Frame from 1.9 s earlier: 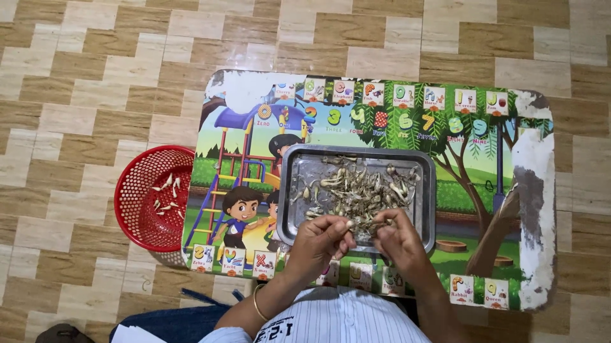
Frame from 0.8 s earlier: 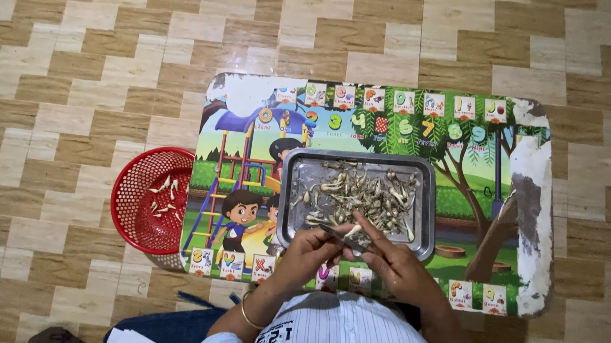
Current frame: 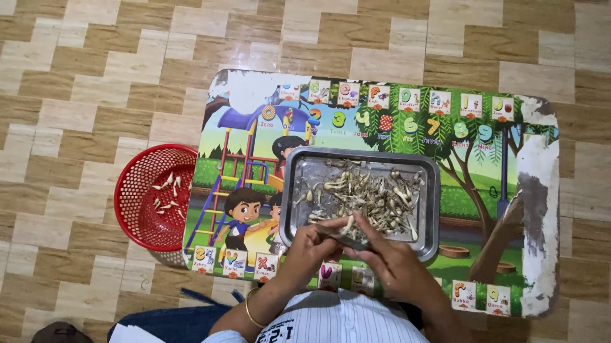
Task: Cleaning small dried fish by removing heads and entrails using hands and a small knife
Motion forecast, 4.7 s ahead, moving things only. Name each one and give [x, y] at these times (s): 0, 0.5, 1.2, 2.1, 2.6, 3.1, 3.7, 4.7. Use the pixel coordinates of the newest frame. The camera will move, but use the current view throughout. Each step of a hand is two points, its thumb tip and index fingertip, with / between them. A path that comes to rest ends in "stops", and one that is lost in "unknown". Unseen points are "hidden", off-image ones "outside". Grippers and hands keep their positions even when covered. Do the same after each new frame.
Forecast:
small knife: [342, 238] [355, 229] [358, 219] [342, 235] [341, 229] [334, 219] [357, 212] [352, 210]
left hand: [338, 242]/[350, 221] [338, 237]/[351, 221] [339, 236]/[347, 218] [340, 239]/[347, 217] [335, 233]/[346, 214] [330, 231]/[339, 231] [331, 232]/[346, 211] [332, 229]/[348, 213]
right hand: [359, 252]/[359, 210] [365, 248]/[356, 215] [371, 237]/[357, 212] [361, 243]/[357, 206] [361, 247]/[357, 208] [360, 242]/[344, 217] [369, 230]/[357, 205] [366, 232]/[359, 210]

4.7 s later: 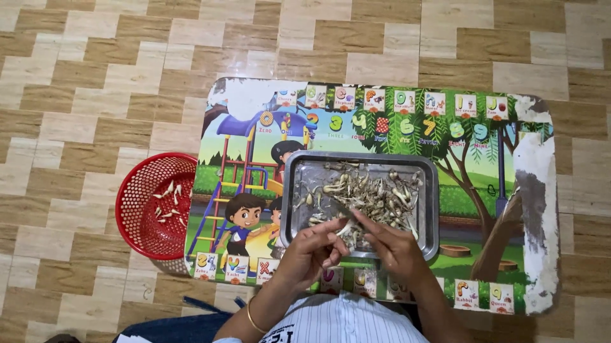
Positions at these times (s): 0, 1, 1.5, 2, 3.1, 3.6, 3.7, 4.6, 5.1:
small knife: [351, 216] [361, 223] [361, 227] [347, 239] [358, 220] [359, 225] [365, 224] [340, 233] [338, 237]
left hand: [332, 236]/[348, 220] [334, 232]/[348, 216] [338, 237]/[351, 220] [337, 239]/[349, 222] [339, 241]/[348, 225] [338, 237]/[346, 221] [337, 236]/[344, 219] [335, 240]/[337, 217] [335, 241]/[336, 216]
right hand: [366, 238]/[358, 216] [370, 238]/[357, 215] [369, 247]/[360, 215] [363, 252]/[358, 213] [374, 248]/[365, 219] [371, 249]/[360, 220] [370, 247]/[367, 211] [355, 253]/[350, 220] [353, 254]/[353, 222]

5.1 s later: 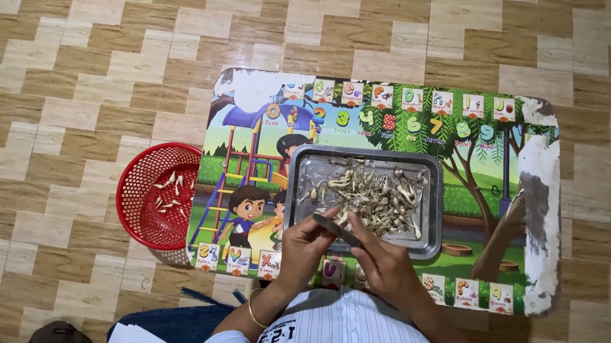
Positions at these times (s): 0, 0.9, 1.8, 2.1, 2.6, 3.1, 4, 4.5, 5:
small knife: [339, 232] [351, 216] [346, 219] [346, 231] [356, 219] [355, 219] [350, 231] [354, 215] [341, 222]
left hand: [336, 235]/[338, 210] [341, 234]/[344, 218] [336, 228]/[344, 214] [339, 234]/[350, 214] [334, 235]/[348, 219] [334, 234]/[348, 224] [337, 236]/[352, 226] [339, 237]/[350, 215] [337, 233]/[351, 222]
right hand: [354, 249]/[355, 217] [363, 236]/[352, 210] [357, 241]/[353, 207] [359, 243]/[353, 205] [366, 237]/[354, 209] [361, 241]/[353, 208] [360, 242]/[353, 208] [367, 235]/[354, 207] [350, 243]/[350, 215]

